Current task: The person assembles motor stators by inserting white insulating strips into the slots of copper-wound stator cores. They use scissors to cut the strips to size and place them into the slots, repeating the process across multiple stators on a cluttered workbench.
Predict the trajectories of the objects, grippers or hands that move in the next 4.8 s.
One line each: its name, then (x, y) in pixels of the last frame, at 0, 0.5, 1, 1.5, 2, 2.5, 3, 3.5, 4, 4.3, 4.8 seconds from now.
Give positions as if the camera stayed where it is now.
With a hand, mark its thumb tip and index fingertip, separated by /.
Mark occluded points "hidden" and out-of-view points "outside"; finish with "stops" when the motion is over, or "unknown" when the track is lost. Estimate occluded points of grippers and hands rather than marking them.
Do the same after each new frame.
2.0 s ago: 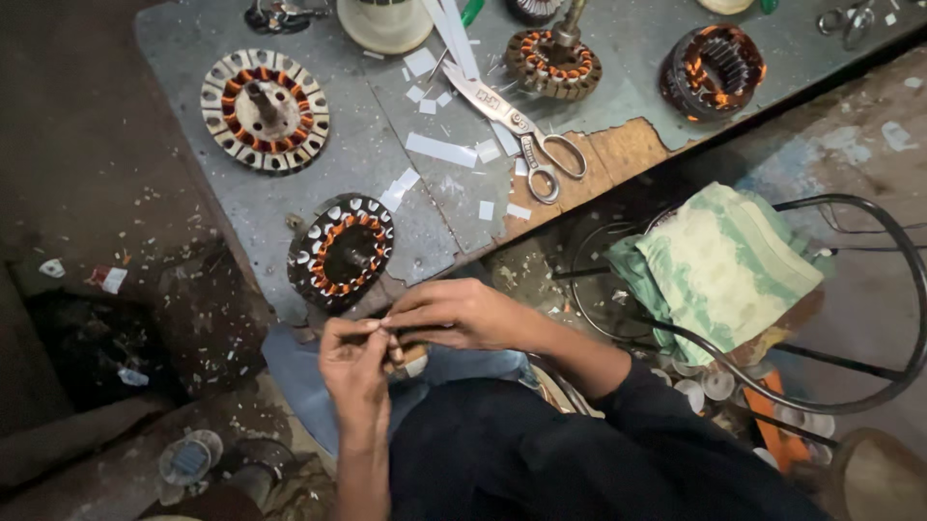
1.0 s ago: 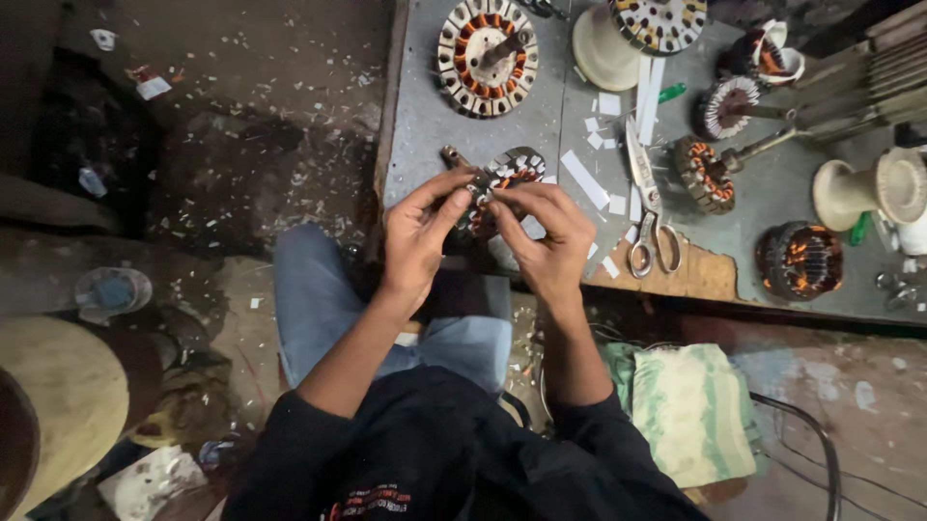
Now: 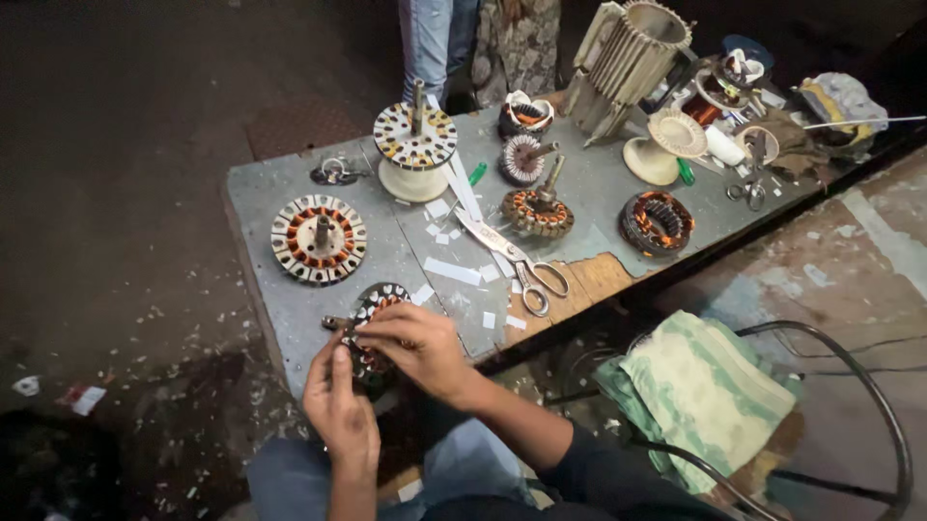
black stator with copper windings and white slot inserts: (378, 327) (376, 330) (378, 329) (378, 327) (383, 332) (363, 359) (355, 362) (360, 366) (360, 366) (360, 366) (368, 350)
small white insulation piece: hidden hidden hidden hidden hidden hidden hidden (403, 401) (397, 439) (385, 414) (355, 359)
left hand: (339, 352)/(341, 333) (340, 357)/(339, 337) (340, 355)/(340, 334) (339, 355)/(338, 335) (344, 360)/(344, 341) (335, 373)/(324, 352) (336, 366)/(324, 351) (374, 416)/(352, 406) (391, 442)/(384, 436) (365, 427)/(364, 414) (347, 372)/(346, 355)
right hand: (368, 344)/(363, 324) (367, 348)/(363, 330) (366, 349)/(362, 329) (364, 347)/(360, 330) (369, 355)/(368, 336) (431, 322)/(417, 307) (430, 323)/(421, 311) (421, 398)/(416, 380) (408, 435)/(397, 424) (403, 416)/(388, 402) (367, 365)/(361, 351)

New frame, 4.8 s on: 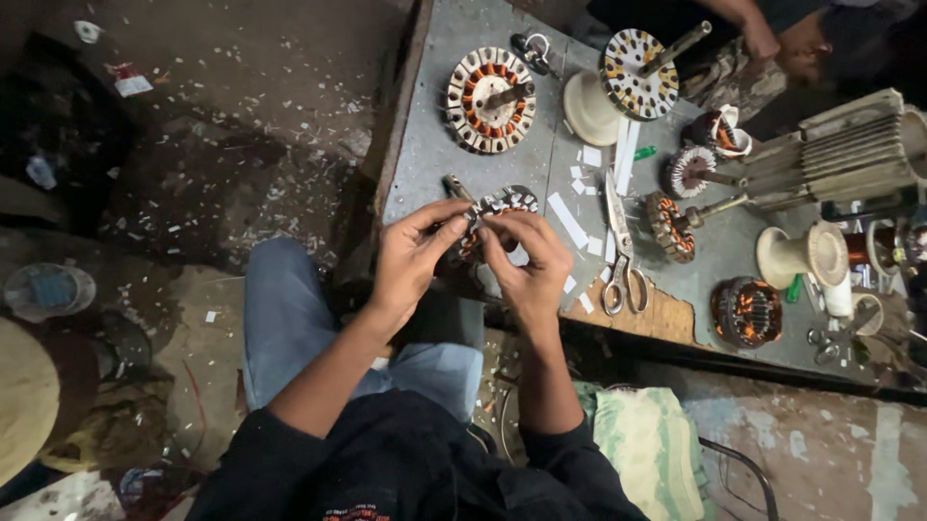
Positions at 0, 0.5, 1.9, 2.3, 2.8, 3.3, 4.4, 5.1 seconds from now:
black stator with copper windings and white slot inserts: (497, 220) (499, 218) (474, 229) (474, 229) (474, 229) (474, 229) (492, 225) (486, 223)
small white insulation piece: hidden hidden hidden (475, 295) (456, 308) (475, 272) (485, 213) hidden
left hand: (460, 224)/(467, 207) (468, 219)/(477, 204) (456, 247)/(435, 211) (464, 300)/(464, 286) (452, 313)/(449, 301) (427, 266)/(427, 254) (466, 216)/(477, 199) (468, 211)/(471, 187)
right hand: (486, 232)/(493, 217) (489, 230)/(505, 208) (524, 259)/(530, 245) (480, 304)/(487, 292) (465, 318)/(465, 305) (479, 282)/(486, 265) (488, 228)/(506, 206) (552, 211)/(556, 198)

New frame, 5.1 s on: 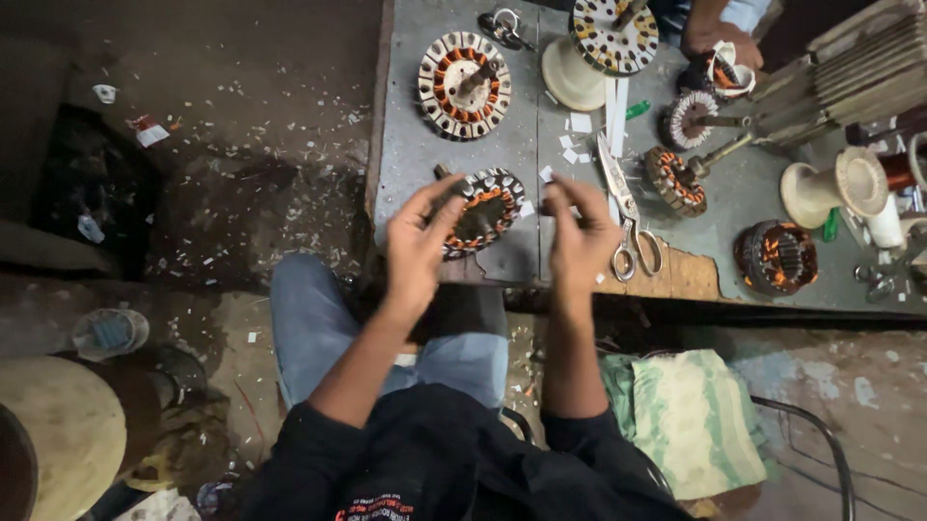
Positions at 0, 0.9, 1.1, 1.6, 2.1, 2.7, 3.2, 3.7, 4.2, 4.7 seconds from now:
small white insulation piece: (526, 208) (533, 231) (521, 237) (527, 246) (490, 273) (456, 264) (467, 199) (479, 197) hidden hidden
left hand: (459, 203)/(459, 179) (465, 201)/(461, 182) (470, 206)/(466, 184) (470, 207)/(461, 185) (484, 269)/(476, 252) (443, 270)/(445, 260) (446, 205)/(458, 193) (454, 199)/(465, 187) (467, 205)/(458, 175) (476, 182)/(467, 163)
right hand: (544, 189)/(546, 175) (532, 239)/(536, 225) (522, 244)/(525, 231) (527, 255)/(532, 242) (502, 280)/(505, 266) (467, 278)/(465, 255) (472, 210)/(478, 195) (485, 207)/(496, 194) (499, 219)/(508, 203) (624, 259)/(633, 234)

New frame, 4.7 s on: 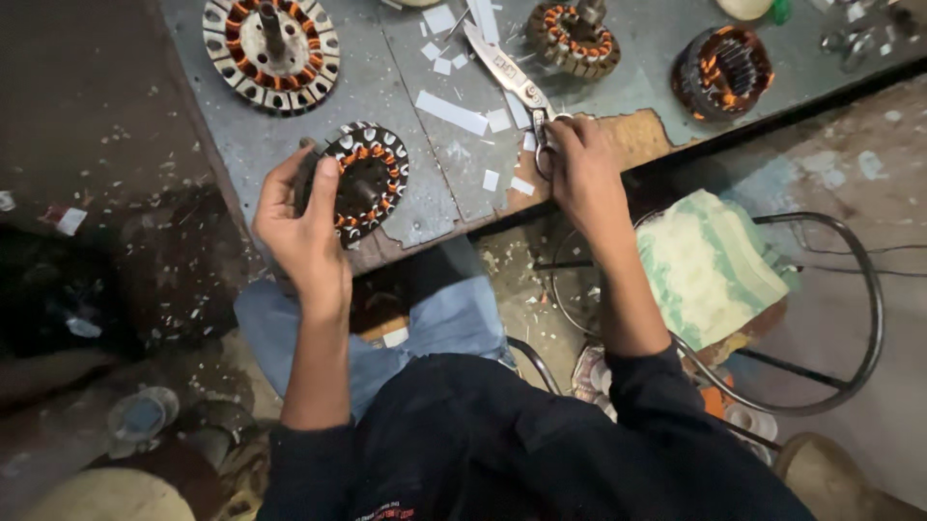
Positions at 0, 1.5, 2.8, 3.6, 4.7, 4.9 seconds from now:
large metal scissors: (533, 101) hidden (542, 238) (505, 254) (555, 238) (557, 231)
long white insulating strip: (479, 22) hidden (373, 129) (455, 174) (584, 164) (563, 177)
small white insulation piece: hidden (515, 493) (470, 302) (449, 323) hidden hidden
left hand: (331, 169)/(314, 150) outside/(472, 494) (457, 303)/(463, 293) (431, 321)/(441, 312) (425, 314)/(429, 304) (416, 312)/(416, 302)
right hand: (555, 156)/(551, 124) (499, 33)/(506, 18) (485, 281)/(509, 254) (454, 307)/(477, 275) (497, 272)/(515, 249) (499, 267)/(518, 245)

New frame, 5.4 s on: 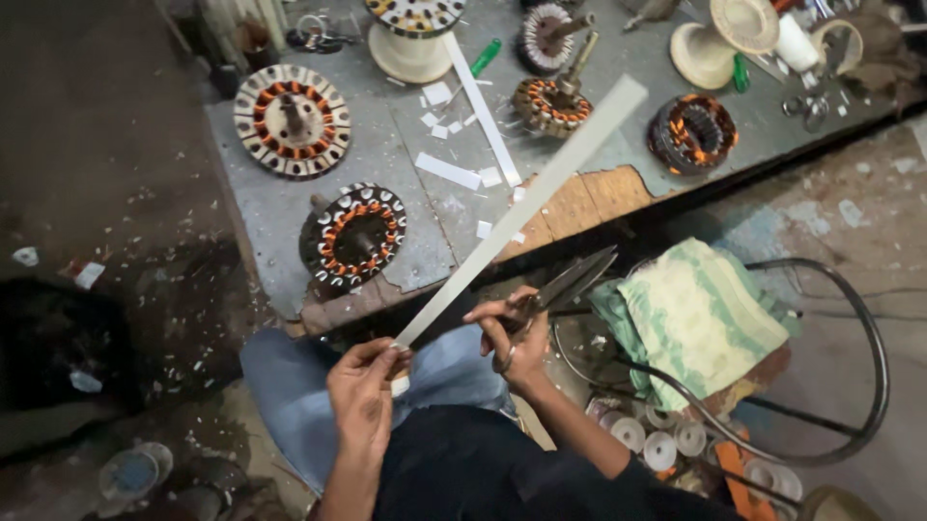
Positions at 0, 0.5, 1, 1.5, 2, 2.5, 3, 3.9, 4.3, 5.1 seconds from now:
large metal scissors: (542, 301) (537, 313) (521, 319) (493, 338) (417, 349) (411, 344) (509, 344) (566, 353) (553, 334) (540, 281)
long white insulating strip: (521, 214) (483, 260) (469, 233) (491, 265) (486, 258) (480, 251) (474, 243) (580, 252) (589, 261) (534, 264)
left hand: (391, 352)/(389, 345) (343, 354)/(338, 345) (346, 353)/(340, 343) (354, 352)/(348, 345) (453, 337)/(452, 329) (433, 317)/(432, 310) (348, 346)/(343, 338) (433, 353)/(429, 343) (451, 351)/(446, 340) (447, 348)/(451, 331)
right hand: (486, 317)/(511, 301) (485, 326)/(510, 307) (473, 337)/(497, 315) (454, 353)/(472, 325) (426, 377)/(446, 342) (417, 377)/(432, 336) (494, 353)/(495, 330) (503, 360)/(529, 346) (482, 348)/(517, 321) (466, 332)/(506, 296)

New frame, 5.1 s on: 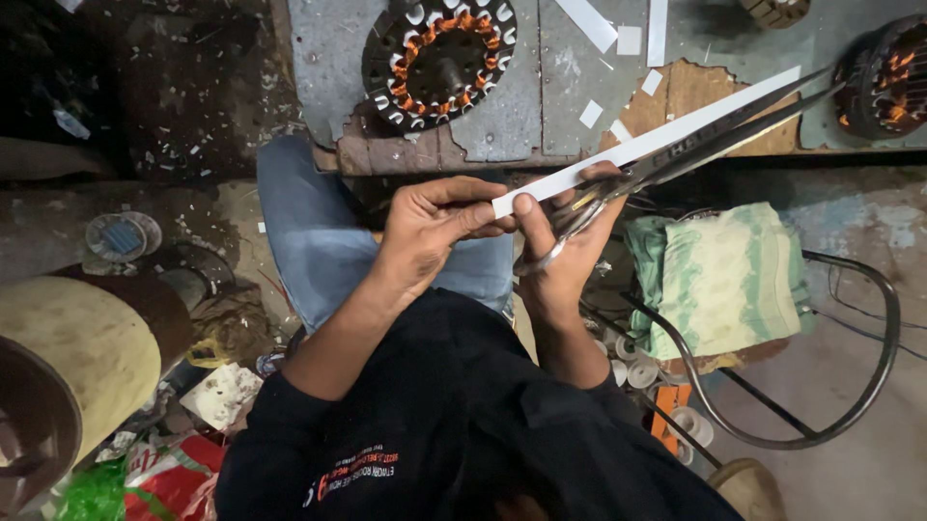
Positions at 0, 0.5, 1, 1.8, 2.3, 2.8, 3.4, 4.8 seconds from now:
large metal scissors: (645, 169) (650, 168) (649, 168) (649, 165) (538, 272) (500, 232) (507, 223) (651, 72)
long white insulating strip: (647, 142) (634, 143) (642, 142) (640, 139) (655, 84) (651, 110) (630, 83) (647, 116)
small white insulation piece: hidden hidden hidden hidden hidden (494, 170) (488, 165) (549, 181)
left hand: (487, 209)/(499, 190) (490, 212)/(500, 193) (448, 188)/(491, 182) (483, 210)/(496, 181) (465, 162)/(461, 138) (484, 176)/(484, 160) (479, 167)/(478, 152) (535, 191)/(541, 175)
right hand: (518, 199)/(586, 171) (518, 203)/(586, 174) (516, 200)/(585, 172) (516, 204)/(582, 176) (512, 280)/(558, 214) (515, 312)/(497, 226) (505, 285)/(504, 208) (558, 198)/(563, 179)

